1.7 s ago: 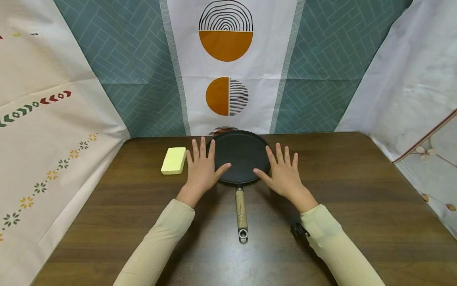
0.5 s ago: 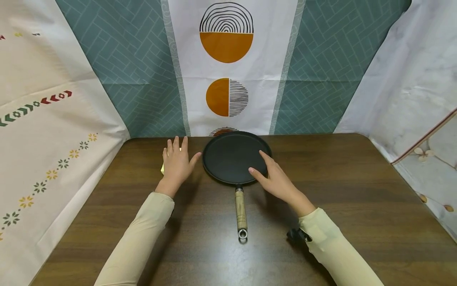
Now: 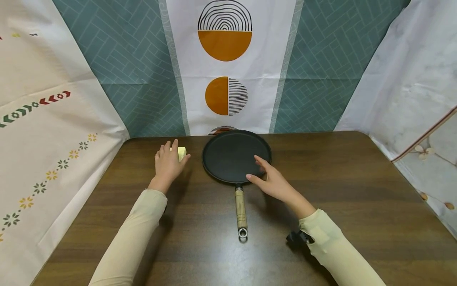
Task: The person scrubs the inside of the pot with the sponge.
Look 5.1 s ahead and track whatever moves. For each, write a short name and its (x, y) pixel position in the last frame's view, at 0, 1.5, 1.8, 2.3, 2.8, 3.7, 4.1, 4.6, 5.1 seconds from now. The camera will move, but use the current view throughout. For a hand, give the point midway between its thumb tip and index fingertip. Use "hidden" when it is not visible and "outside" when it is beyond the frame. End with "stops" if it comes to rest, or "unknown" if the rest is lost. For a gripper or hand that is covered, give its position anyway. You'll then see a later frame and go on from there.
yellow sponge: (176, 158) (175, 158) (176, 157) (179, 156) (191, 148) (216, 146) (227, 154) (229, 157) (231, 162)
left hand: (180, 148) (176, 157) (177, 158) (181, 156) (191, 150) (217, 150) (226, 158) (227, 161) (229, 167)
right hand: (249, 166) (240, 194) (239, 199) stops

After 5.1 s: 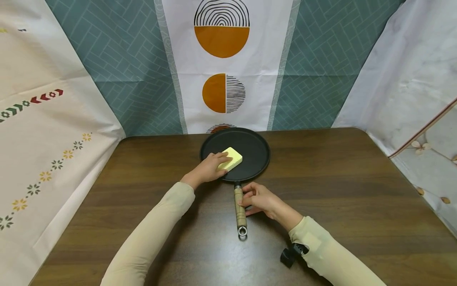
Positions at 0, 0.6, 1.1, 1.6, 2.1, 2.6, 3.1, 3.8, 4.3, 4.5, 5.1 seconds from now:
yellow sponge: (230, 160) (236, 164) (242, 165) (246, 166) (250, 165) (254, 162) (257, 158) (257, 152) (257, 148) (256, 147) (249, 140)
left hand: (228, 165) (233, 170) (238, 171) (242, 172) (247, 171) (252, 168) (255, 163) (257, 156) (256, 151) (256, 150) (250, 142)

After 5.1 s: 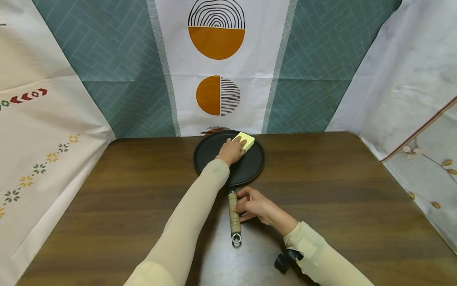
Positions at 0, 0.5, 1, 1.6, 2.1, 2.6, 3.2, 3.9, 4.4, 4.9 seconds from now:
yellow sponge: (243, 143) (234, 140) (225, 140) (220, 142) (217, 142) (214, 144) (213, 149) (214, 154) (220, 161) (236, 165)
left hand: (244, 145) (236, 142) (228, 141) (221, 142) (217, 143) (214, 146) (213, 151) (214, 157) (222, 165) (238, 170)

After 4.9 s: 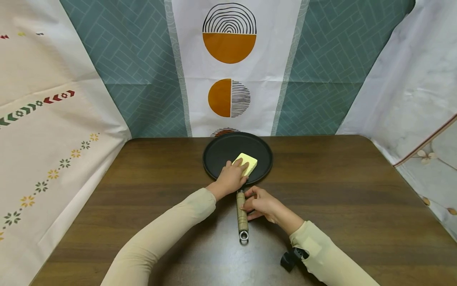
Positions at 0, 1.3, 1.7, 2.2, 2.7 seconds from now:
yellow sponge: (245, 165) (215, 147) (198, 147) (182, 149) (179, 153)
left hand: (246, 170) (218, 150) (201, 148) (185, 150) (182, 154)

